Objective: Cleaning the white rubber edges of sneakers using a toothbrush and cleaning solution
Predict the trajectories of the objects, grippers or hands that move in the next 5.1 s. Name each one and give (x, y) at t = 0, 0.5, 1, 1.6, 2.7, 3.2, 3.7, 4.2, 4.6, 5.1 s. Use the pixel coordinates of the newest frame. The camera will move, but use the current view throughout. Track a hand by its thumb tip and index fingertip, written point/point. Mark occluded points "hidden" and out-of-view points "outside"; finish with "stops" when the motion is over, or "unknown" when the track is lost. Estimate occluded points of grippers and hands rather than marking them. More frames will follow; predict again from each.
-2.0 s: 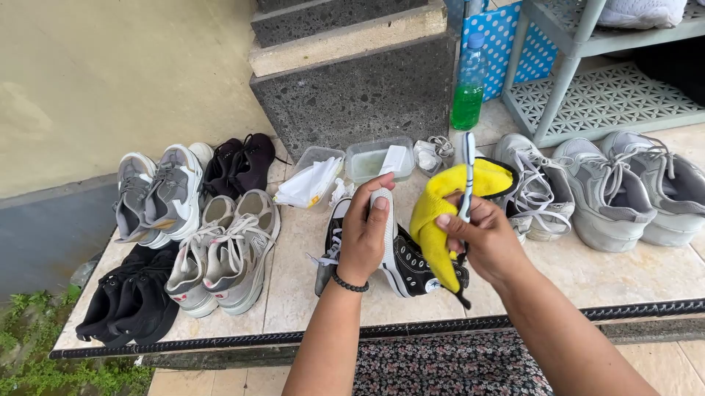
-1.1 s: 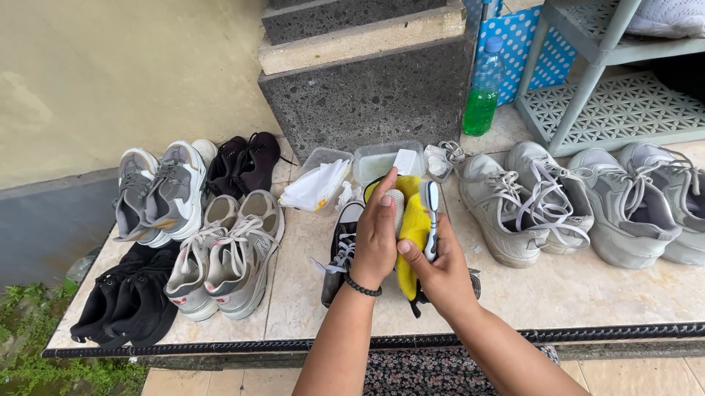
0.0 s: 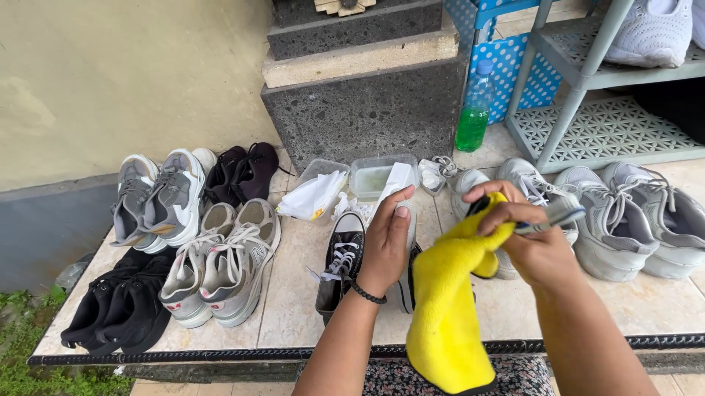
unlaced black high-top sneaker: (410, 255) (408, 229) (411, 223) (414, 216) (423, 256) (413, 245) (405, 236) (400, 217) (401, 244) (402, 255)
yellow cleaning cloth: (449, 303) (424, 297) (442, 284) (410, 305) (445, 308) (438, 287) (414, 309) (411, 283) (416, 304) (429, 307)
toothbrush: (540, 224) (453, 285) (465, 202) (465, 281) hidden (462, 216) (434, 266) (438, 231) (438, 263) (471, 262)
left hand: (402, 210)/(412, 190) (388, 208)/(401, 181) (409, 212)/(417, 181) (394, 200)/(411, 175) (432, 238)/(431, 201) (400, 214)/(405, 195) (388, 189)/(381, 182) (387, 187)/(376, 181) (417, 203)/(367, 181) (400, 215)/(348, 189)
right hand: (480, 230)/(482, 239) (426, 258)/(419, 243) (431, 189)/(421, 175) (421, 256)/(424, 250) (430, 256)/(424, 252) (425, 214)/(427, 201) (418, 267)/(430, 260) (411, 240)/(422, 227) (419, 274)/(431, 264) (445, 281)/(451, 271)

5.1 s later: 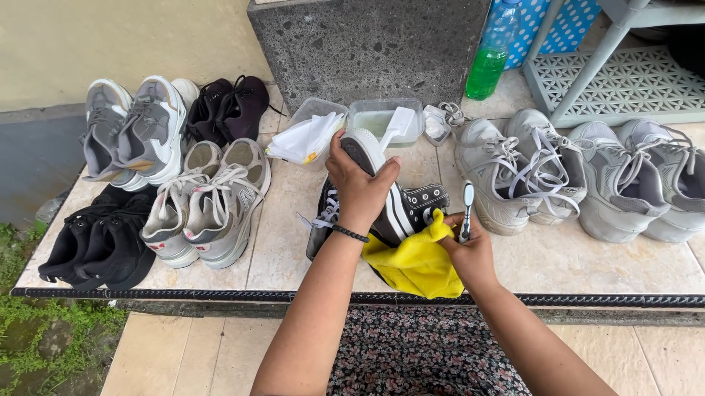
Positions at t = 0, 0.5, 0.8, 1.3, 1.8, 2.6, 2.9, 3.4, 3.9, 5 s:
unlaced black high-top sneaker: (397, 207) (397, 212) (400, 205) (403, 204) (413, 214) (421, 231) (395, 230) (384, 231) (399, 226) (411, 223)
yellow cleaning cloth: (419, 261) (418, 267) (427, 269) (453, 267) (454, 282) (476, 228) (501, 226) (458, 247) (447, 265) (447, 265)
toothbrush: (466, 218) (441, 233) (472, 228) (514, 181) (498, 180) (462, 173) (552, 169) (456, 221) (466, 211) (456, 206)
left hand: (397, 163)/(342, 131) (388, 180)/(331, 139) (383, 192)/(317, 163) (355, 203)/(320, 168) (358, 196)/(342, 162) (407, 205)/(405, 160) (366, 198)/(373, 168) (366, 207)/(372, 171) (377, 202)/(383, 163) (407, 185)/(415, 159)
right hand: (437, 236)/(444, 226) (434, 252)/(435, 238) (439, 239)/(446, 230) (474, 209)/(469, 201) (470, 227)/(466, 226) (436, 204)/(440, 186) (503, 201)/(522, 183) (442, 250)/(448, 228) (461, 209)/(446, 203) (459, 216)/(452, 206)

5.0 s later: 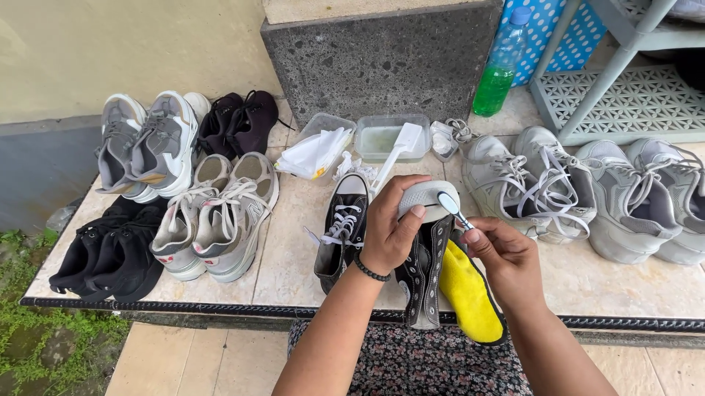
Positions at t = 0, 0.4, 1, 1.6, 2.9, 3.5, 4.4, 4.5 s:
unlaced black high-top sneaker: (423, 244) (422, 247) (404, 236) (422, 239) (410, 241) (409, 240) (426, 248) (423, 247)
toothbrush: (467, 225) (457, 232) (441, 263) (463, 216) (470, 247) (472, 249) (470, 231) (473, 235)
left hand: (419, 205)/(427, 179) (414, 208)/(424, 183) (377, 181)/(390, 162) (420, 168)/(435, 167) (396, 171)/(410, 178) (387, 172)/(403, 180) (421, 182)/(437, 190) (418, 185)/(434, 190)
right hand: (470, 235)/(463, 225) (460, 241)/(454, 232) (441, 253)/(433, 255) (467, 228)/(467, 218) (474, 251)/(470, 252) (475, 252)/(471, 257) (474, 242)/(467, 240) (476, 242)/(468, 242)

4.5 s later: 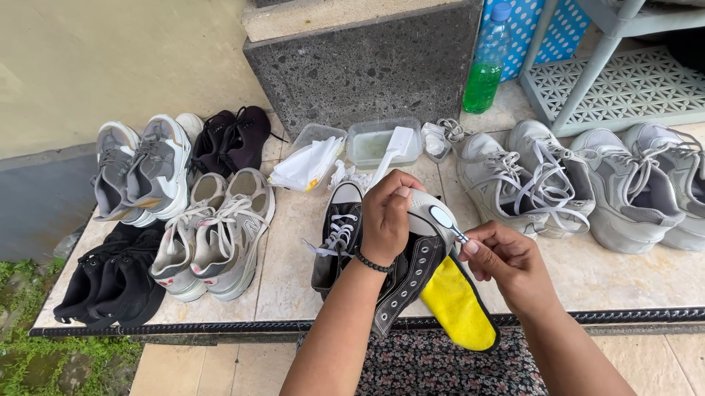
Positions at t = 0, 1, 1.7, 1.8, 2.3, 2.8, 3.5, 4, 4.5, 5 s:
toothbrush: (464, 239) (460, 236) (459, 229) (468, 235) (462, 233) (463, 249) (470, 247) (455, 244) (481, 253) (455, 255)
left hand: (403, 193)/(419, 196) (401, 192)/(418, 195) (402, 190)/(422, 193) (401, 187)/(420, 194) (406, 189)/(425, 194) (400, 180)/(418, 190) (379, 185)/(400, 191) (397, 184)/(414, 191) (376, 184)/(398, 191) (386, 183)/(407, 190)
right hand: (468, 245)/(459, 246) (463, 243)/(456, 241) (464, 241)/(458, 241) (476, 246)/(471, 246) (467, 244)/(461, 245) (464, 255)/(460, 255) (475, 256)/(466, 254) (458, 251)/(454, 248) (485, 260)/(478, 256) (458, 264)/(453, 263)

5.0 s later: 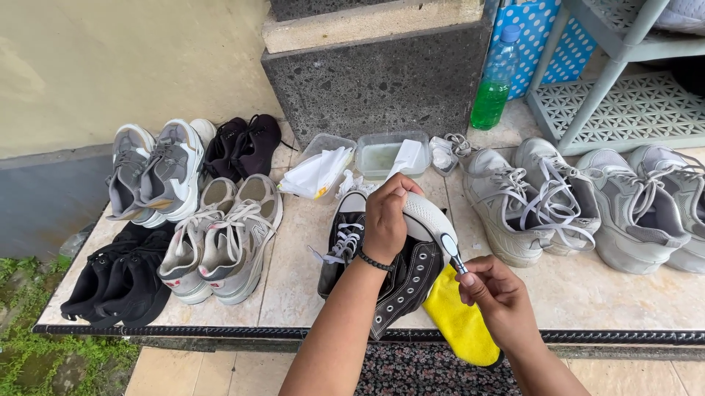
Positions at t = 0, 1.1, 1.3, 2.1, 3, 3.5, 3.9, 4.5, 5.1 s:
unlaced black high-top sneaker: (413, 260) (399, 257) (401, 262) (405, 265) (407, 266) (409, 268) (401, 269) (407, 271) (400, 266)
toothbrush: (462, 268) (441, 270) (461, 248) (463, 251) (465, 251) (454, 232) (472, 262) (442, 234) (452, 259)
left hand: (397, 192)/(417, 201) (376, 190)/(397, 195) (380, 195)/(400, 202) (387, 197)/(406, 206) (391, 199)/(411, 210) (393, 202)/(412, 211) (377, 204)/(402, 213) (385, 207)/(403, 213) (377, 198)/(395, 205)
right hand: (464, 277)/(459, 277) (452, 269)/(430, 257) (473, 260)/(456, 240) (478, 258)/(458, 240) (483, 257)/(461, 242) (470, 243)/(450, 226) (482, 272)/(466, 253) (455, 246)/(437, 226) (461, 271)/(446, 249)

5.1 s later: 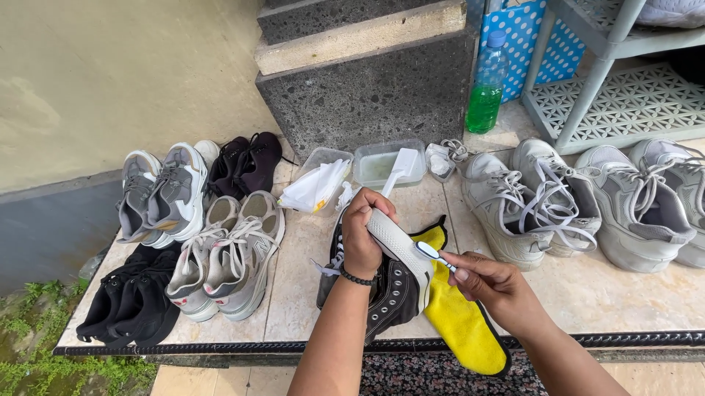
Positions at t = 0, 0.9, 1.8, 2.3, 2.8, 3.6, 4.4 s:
unlaced black high-top sneaker: (394, 275) (402, 273) (389, 266) (391, 265) (407, 265) (402, 260) (401, 261)
toothbrush: (449, 265) (449, 243) (446, 267) (464, 264) (445, 249) (452, 271) (428, 258)
left hand: (367, 209)/(386, 215) (378, 208)/(398, 212) (360, 200)/(379, 205) (362, 198)/(380, 202) (392, 198)/(404, 206) (380, 190)/(398, 197) (382, 194)/(399, 200)
right hand: (459, 277)/(444, 255) (460, 268)/(445, 228) (451, 283)/(443, 254) (471, 283)/(465, 250) (454, 264)/(443, 236) (457, 286)/(452, 258) (434, 282)/(428, 249)

